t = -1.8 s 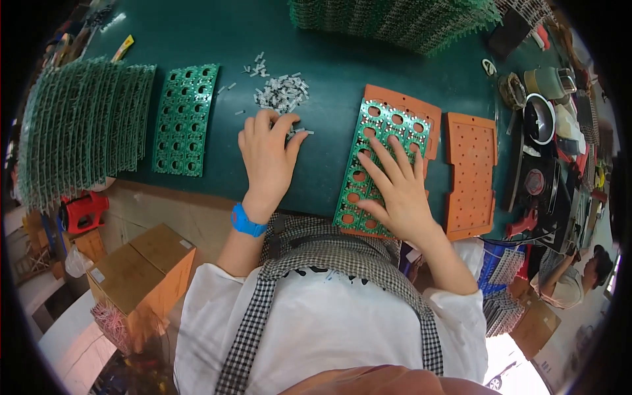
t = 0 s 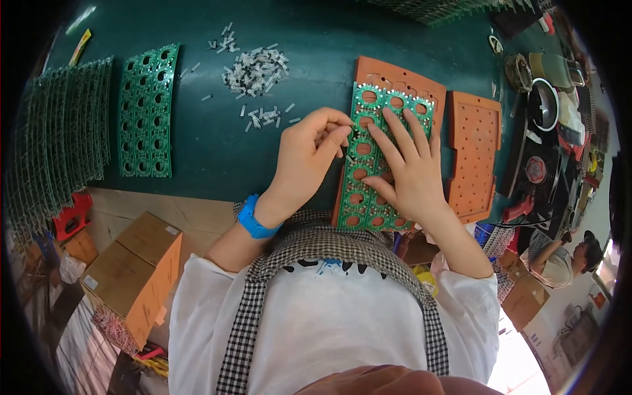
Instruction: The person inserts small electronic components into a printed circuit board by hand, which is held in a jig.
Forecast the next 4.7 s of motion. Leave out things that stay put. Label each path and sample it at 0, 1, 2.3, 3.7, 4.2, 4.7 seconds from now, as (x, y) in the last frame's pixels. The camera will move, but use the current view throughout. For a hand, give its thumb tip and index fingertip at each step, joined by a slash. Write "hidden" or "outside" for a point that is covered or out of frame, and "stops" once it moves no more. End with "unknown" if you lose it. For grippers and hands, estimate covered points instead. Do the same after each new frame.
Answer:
bunch of small grey components: (348, 127) (336, 125) (359, 144) (348, 128) hidden hidden
left hand: (347, 133)/(347, 126) (335, 127)/(334, 121) (353, 145)/(353, 104) (340, 129)/(337, 105) (314, 117)/(303, 91) (290, 107)/(288, 102)
right hand: (366, 178)/(371, 127) (394, 162)/(405, 132) (378, 137)/(372, 121) (388, 83)/(389, 73) (395, 100)/(398, 97) (386, 98)/(392, 95)

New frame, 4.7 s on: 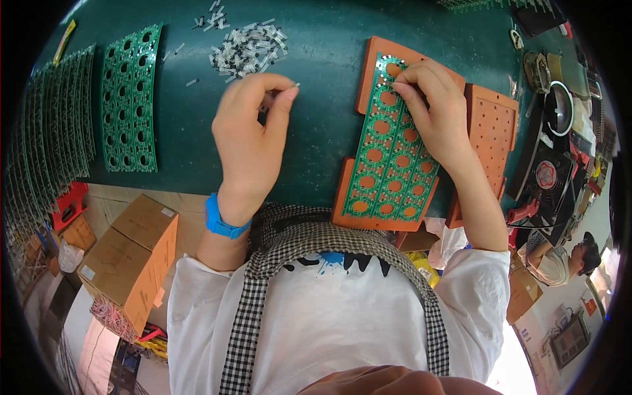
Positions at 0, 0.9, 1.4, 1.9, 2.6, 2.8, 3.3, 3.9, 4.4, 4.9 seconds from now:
small grey component: (295, 86) (377, 142) (389, 114) hidden hidden hidden hidden hidden hidden hidden
bunch of small grey components: hidden hidden (266, 97) (359, 134) (374, 195) (376, 208) (342, 144) (355, 165) (366, 188) (350, 159)
left hand: (287, 92)/(285, 86) (366, 139)/(361, 106) (274, 92)/(269, 88) (349, 132)/(352, 101) (373, 197)/(385, 140) (372, 208)/(388, 148) (335, 146)/(343, 132) (344, 164)/(350, 155) (361, 186)/(371, 162) (339, 159)/(348, 147)
right hand: (398, 85)/(405, 82) (385, 147)/(386, 135) (396, 114)/(398, 110) (373, 140)/(378, 117) (379, 191)/(373, 180) (380, 202)/(378, 198) (388, 139)/(393, 135) (387, 138)/(394, 132) (373, 192)/(372, 179) (381, 166)/(385, 162)

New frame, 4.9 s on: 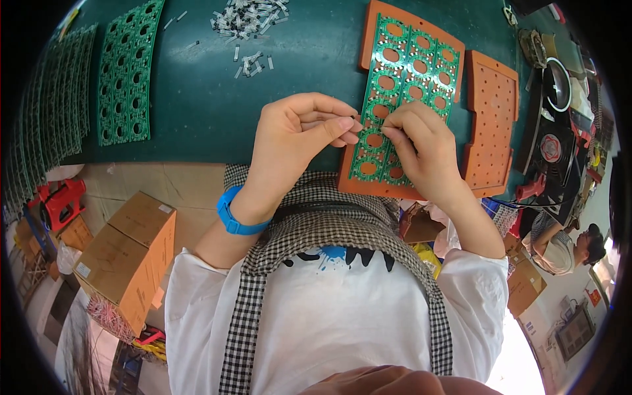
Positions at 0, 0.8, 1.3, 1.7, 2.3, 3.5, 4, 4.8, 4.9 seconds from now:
bunch of small grey components: (355, 119) (374, 165) (321, 131) (331, 139) (346, 151) (341, 140) (346, 144) hidden hidden
left hand: (344, 118)/(353, 108) (365, 159)/(374, 132) (314, 128)/(327, 80) (330, 141)/(350, 91) (343, 148)/(363, 98) (335, 141)/(335, 100) (341, 146)/(337, 100) (251, 63)/(233, 53) (254, 66)/(243, 62)
right hand: (388, 130)/(391, 125) (379, 169)/(381, 155) (385, 158)/(388, 151) (382, 157)/(384, 148) (383, 159)/(384, 152) (380, 154)/(383, 147) (380, 156)/(383, 148) (409, 157)/(412, 151) (409, 157)/(410, 153)

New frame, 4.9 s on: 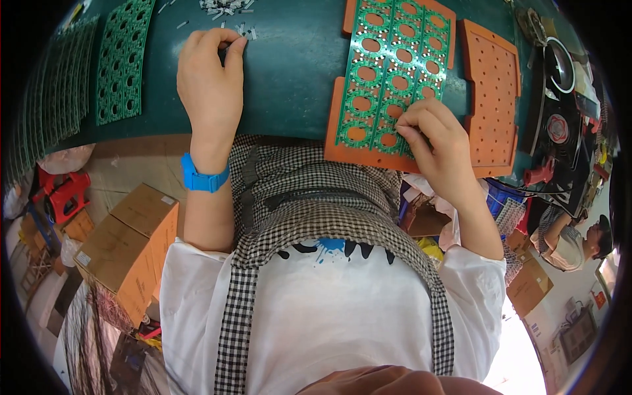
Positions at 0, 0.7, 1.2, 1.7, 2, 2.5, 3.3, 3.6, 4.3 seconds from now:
bunch of small grey components: (237, 38) (356, 101) (366, 101) (365, 98) (378, 112) (370, 84) (386, 112) hidden hidden
left hand: (243, 42)/(233, 39) (349, 103)/(351, 72) (360, 103)/(366, 74) (354, 101)/(361, 91) (371, 114)/(377, 79) (361, 90)/(373, 78) (379, 102)/(379, 73) (257, 60)/(234, 38) (311, 50)/(309, 31)
right hand: (405, 129)/(405, 123) (401, 140)/(403, 126) (410, 109)/(412, 105) (404, 102)/(410, 96) (399, 118)/(404, 99) (415, 78)/(417, 71) (392, 120)/(391, 106) (421, 54)/(421, 48) (411, 69)/(411, 41)

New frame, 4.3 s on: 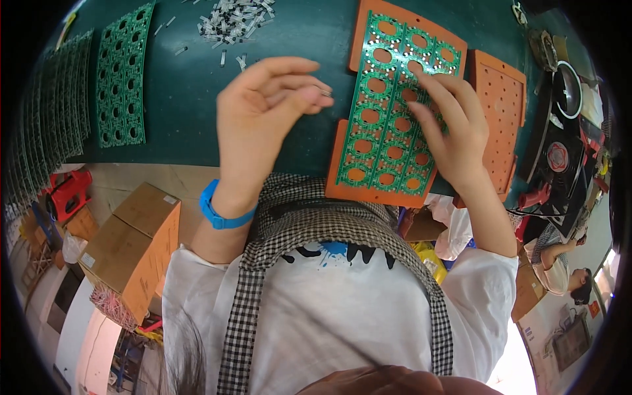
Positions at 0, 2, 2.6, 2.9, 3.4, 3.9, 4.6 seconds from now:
small grey component: (325, 94) (382, 106) (421, 33) (418, 37) hidden hidden hidden
small grey component: hidden hidden (251, 84) (328, 82) (385, 133) (447, 47) hidden
left hand: (314, 89)/(312, 64) (375, 116)/(371, 71) (252, 83)/(247, 81) (320, 88)/(319, 76) (379, 119)/(374, 82) (251, 67)/(241, 64) (375, 108)/(369, 74)
right hand: (414, 103)/(417, 76) (394, 114)/(394, 99) (429, 34)/(432, 31) (428, 42)/(427, 31) (394, 130)/(394, 118) (454, 48)/(458, 46) (383, 122)/(380, 92)

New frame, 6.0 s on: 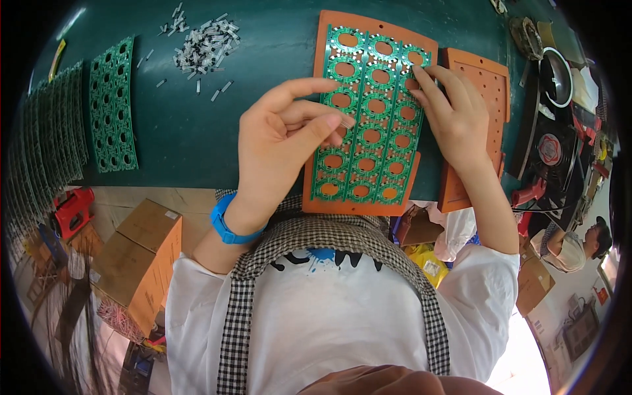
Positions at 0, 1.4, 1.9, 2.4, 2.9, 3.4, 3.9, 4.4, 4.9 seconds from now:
small grey component: hidden (361, 148) (409, 131) (406, 129) hidden hidden hidden hidden hidden
small grey component: hidden hidden hidden (225, 77) (373, 170) (401, 157) hidden hidden hidden
left hand: (332, 113)/(330, 82) (351, 147)/(349, 105) (224, 83)/(203, 71) (213, 86)/(211, 73) (366, 171)/(367, 117) (211, 67)/(200, 62) (251, 81)/(250, 66) (276, 93)/(266, 50) (315, 131)/(314, 74)
right hand: (417, 92)/(421, 74) (393, 135)/(398, 112) (415, 131)/(420, 127) (410, 127)/(415, 122) (378, 172)/(378, 155) (407, 158)/(411, 150) (400, 166)/(405, 153) (340, 103)/(334, 84) (323, 119)/(312, 106)

